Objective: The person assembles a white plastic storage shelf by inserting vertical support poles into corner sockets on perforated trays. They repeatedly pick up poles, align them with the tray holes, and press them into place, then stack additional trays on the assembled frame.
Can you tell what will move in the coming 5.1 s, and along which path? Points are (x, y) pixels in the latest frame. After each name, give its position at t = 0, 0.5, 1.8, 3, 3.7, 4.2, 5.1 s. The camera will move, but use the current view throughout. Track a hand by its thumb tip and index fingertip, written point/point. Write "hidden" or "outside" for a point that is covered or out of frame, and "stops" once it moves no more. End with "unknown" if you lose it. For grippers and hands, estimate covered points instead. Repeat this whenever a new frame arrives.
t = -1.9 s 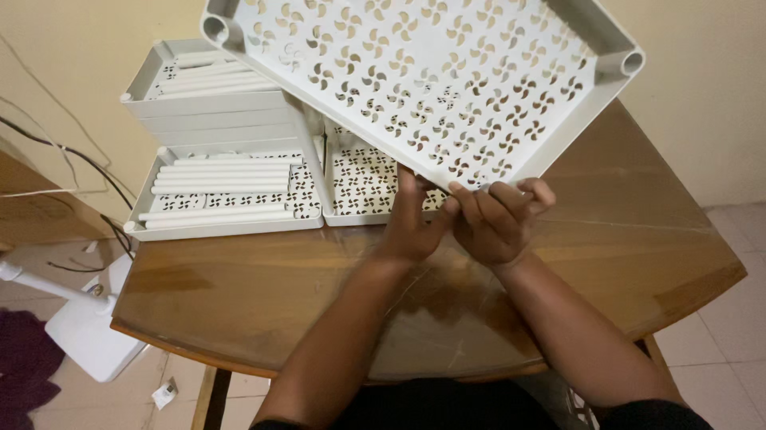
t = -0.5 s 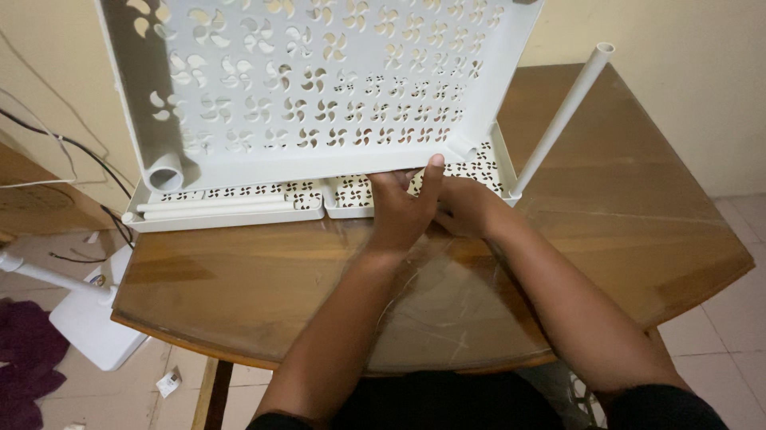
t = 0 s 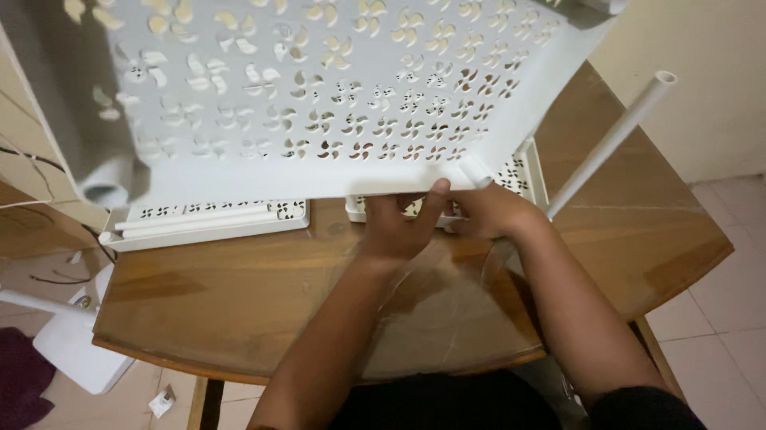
white perforated tray: (305, 66) (314, 59) (329, 68) (368, 92) (377, 92) (375, 100) (402, 99)
white tray with four upright poles: (461, 191) (518, 185) (587, 163) (548, 96) (536, 87) stops
left hand: (442, 188)/(426, 164) (437, 185)/(406, 152) (409, 164)/(346, 135) (412, 178)/(373, 152) (413, 179)/(378, 156) (414, 179)/(382, 158) (433, 185)/(374, 148)
right hand: (447, 235)/(441, 211) (506, 231)/(510, 218) (533, 189)/(517, 171) (498, 151)/(514, 122) (491, 147)/(521, 117) (488, 150)/(516, 123) (504, 119)/(505, 116)

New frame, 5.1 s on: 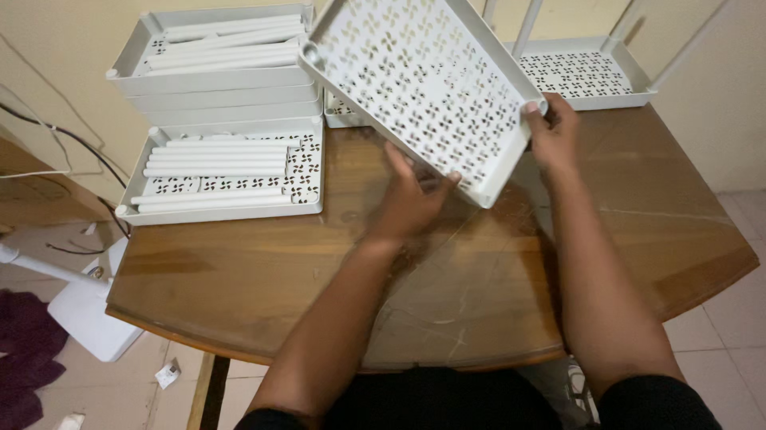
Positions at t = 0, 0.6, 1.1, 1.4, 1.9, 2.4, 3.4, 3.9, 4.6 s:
white perforated tray: (425, 84) (459, 147) (445, 181) (433, 177) (419, 168) (416, 161) stops
white plastic pole: (206, 196) (206, 196) (206, 196) (206, 196) (206, 196) (206, 196) (206, 196) (202, 197) (245, 169)
white plastic pole: (213, 204) (213, 204) (213, 204) (213, 204) (213, 204) (213, 204) (213, 204) (204, 205) (237, 182)
left hand: (453, 173)/(394, 134) (367, 141)/(355, 126) (459, 249)/(464, 209) (443, 237)/(464, 216) (433, 218)/(451, 197) (427, 206)/(433, 192) (280, 177)/(285, 174) (280, 177)/(279, 193) (316, 195)/(304, 179)
right hand: (530, 108)/(530, 105) (546, 122)/(548, 111) (516, 139)/(519, 129) (506, 134)/(510, 125) (450, 169)/(447, 153) (433, 183)/(423, 177) (407, 185)/(407, 181) (402, 199)/(400, 196) (398, 194)/(399, 188)

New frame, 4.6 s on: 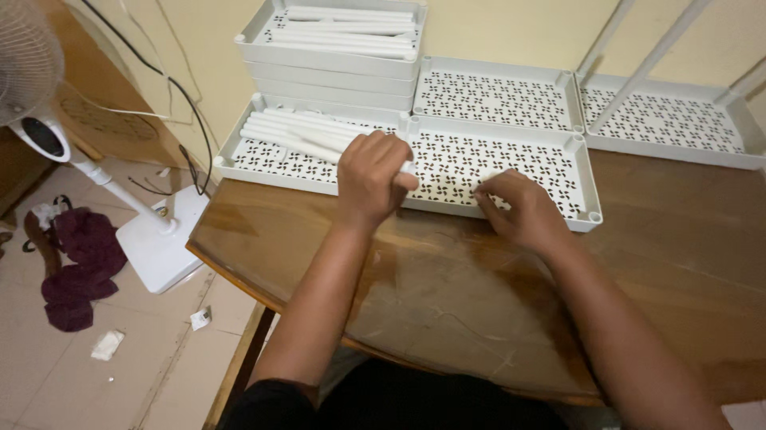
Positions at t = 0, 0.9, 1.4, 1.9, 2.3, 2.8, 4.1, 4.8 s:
white plastic pole: (341, 145) (467, 141) (501, 127) (670, 124) (676, 129) (681, 133) (677, 139) (684, 141)
white plastic pole: (329, 155) (453, 153) (463, 140) (531, 161) (541, 176) (535, 178) stops
left hand: (418, 180)/(399, 165) (412, 125)/(463, 116) (483, 141)/(500, 144) (531, 192)/(517, 199) (540, 208)/(529, 208) (521, 214)/(518, 201) stops
right hand: (479, 198)/(480, 193) (486, 190)/(494, 175) (511, 171)/(502, 172) (653, 121)/(637, 134) (649, 135)/(654, 139) (650, 126)/(649, 168) (643, 145)/(639, 156) (640, 144)/(638, 178)

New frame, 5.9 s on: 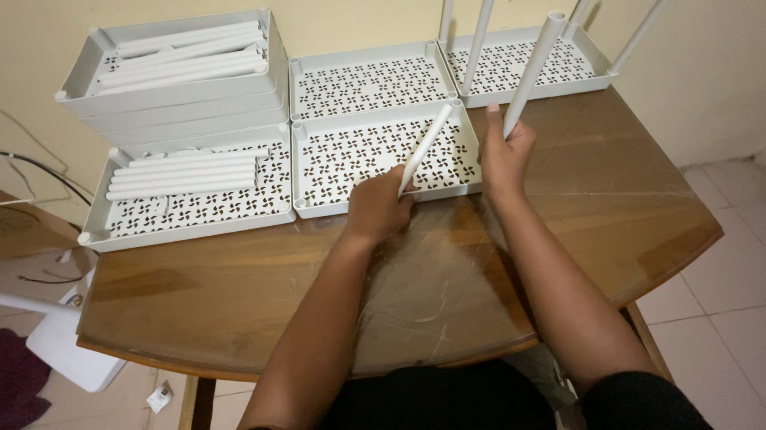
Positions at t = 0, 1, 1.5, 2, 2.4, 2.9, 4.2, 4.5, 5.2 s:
white perforated tray: (385, 158) (384, 159) (382, 158) (384, 158) (384, 157) (385, 157) (385, 159) (379, 156) (407, 165)
white plastic pole: (521, 99) (516, 102) (516, 99) (517, 102) (518, 100) (513, 104) (513, 104) (551, 121) (551, 121)
white plastic pole: (419, 155) (421, 157) (422, 156) (422, 155) (421, 157) (420, 156) (419, 156) (393, 131) (282, 129)
left hand: (415, 194)/(408, 182) (416, 194)/(408, 180) (412, 195)/(408, 180) (416, 195)/(411, 179) (412, 194)/(410, 181) (410, 194)/(406, 183) (417, 196)/(409, 183) (401, 163)/(402, 168) (289, 137)/(307, 135)
right hand: (492, 106)/(493, 138) (481, 119)/(499, 142) (488, 118)/(487, 136) (484, 116)/(491, 145) (480, 123)/(496, 144) (488, 122)/(488, 141) (480, 125)/(487, 141) (498, 133)/(519, 123) (415, 210)/(403, 201)

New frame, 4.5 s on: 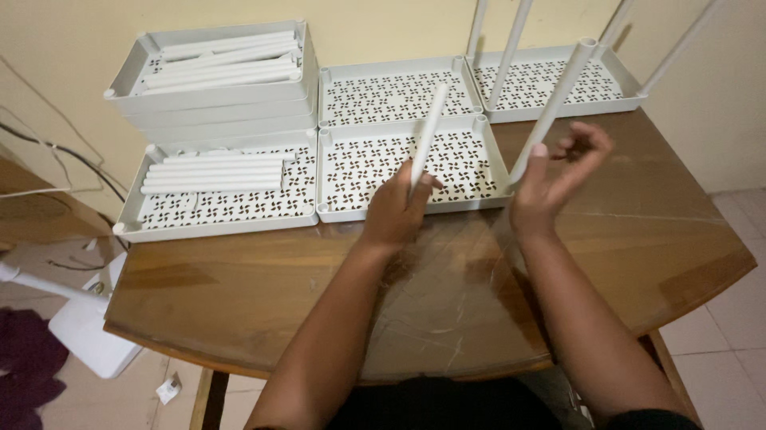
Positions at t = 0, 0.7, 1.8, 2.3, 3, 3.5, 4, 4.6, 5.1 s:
white perforated tray: (409, 167) (435, 177) (439, 186) (443, 186) (438, 179) stops
white plastic pole: (425, 143) (320, 137) (335, 142) (354, 153) (341, 153) (351, 150) (342, 149) stops
left hand: (431, 175)/(431, 180) (326, 145)/(343, 144) (347, 152)/(357, 152) (372, 155)/(371, 182) (358, 163)/(360, 162) (366, 147)/(364, 186) (366, 151)/(363, 180) (359, 151)/(364, 188) (368, 159)/(370, 181)
right hand: (531, 151)/(553, 142) (440, 221)/(429, 212) (407, 236)/(402, 225) (392, 236)/(384, 214) (393, 234)/(388, 216) stops

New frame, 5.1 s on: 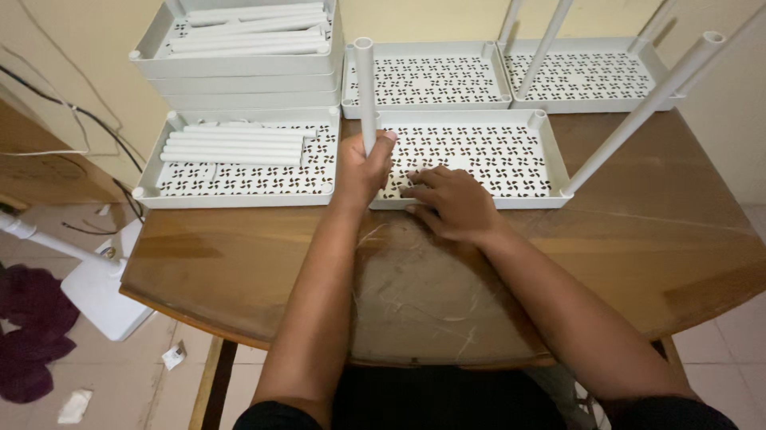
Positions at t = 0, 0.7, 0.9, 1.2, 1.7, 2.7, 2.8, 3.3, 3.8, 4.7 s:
white plastic pole: (367, 117) (367, 119) (371, 119) (372, 119) (382, 124) stops
pair of white plastic poles: (231, 155) (231, 155) (231, 155) (231, 155) (231, 155) (217, 160) (219, 158) (236, 170) (240, 172) (294, 150)
left hand: (390, 133)/(390, 156) (386, 127)/(388, 165) (387, 132)/(385, 168) (391, 134)/(385, 168) (358, 121)/(379, 151) (292, 176)/(292, 156) (293, 178)/(293, 156) (295, 185)/(305, 164) (297, 186)/(313, 166) (306, 139)/(288, 122)

